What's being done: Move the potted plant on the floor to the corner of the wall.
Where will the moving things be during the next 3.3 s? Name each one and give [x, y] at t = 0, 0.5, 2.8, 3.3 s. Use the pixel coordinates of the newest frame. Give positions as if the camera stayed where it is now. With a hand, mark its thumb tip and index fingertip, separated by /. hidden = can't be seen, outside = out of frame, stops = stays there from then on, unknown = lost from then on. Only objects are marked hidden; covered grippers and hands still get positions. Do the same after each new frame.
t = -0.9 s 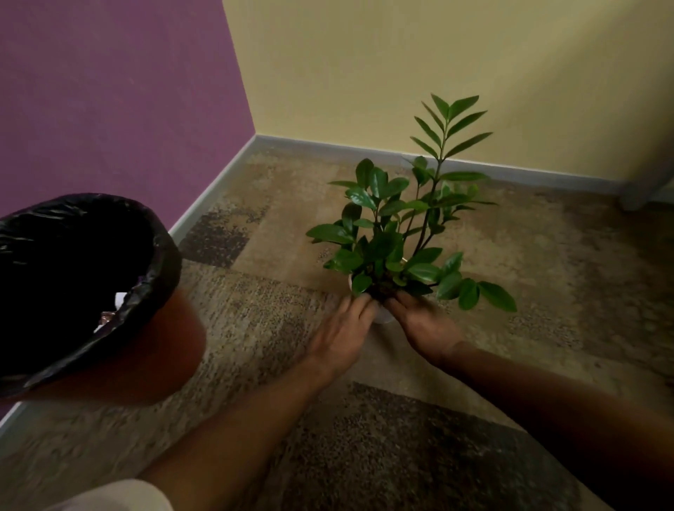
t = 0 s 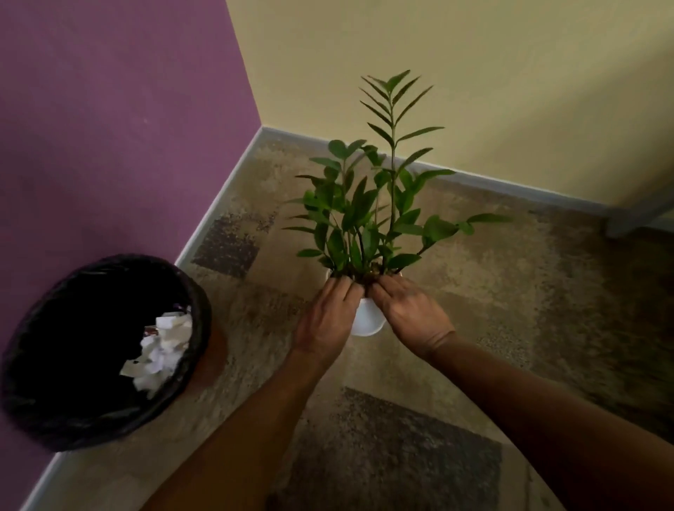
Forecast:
green leafy plant in white pot: [371, 232] [344, 68] [294, 139] [291, 135]
left hand: [352, 314]/[359, 298] [338, 205]/[343, 181] [302, 195]/[293, 191] [284, 207]/[269, 185]
right hand: [385, 302]/[376, 289] [376, 183]/[359, 168] [325, 189]/[316, 184] [319, 197]/[313, 176]

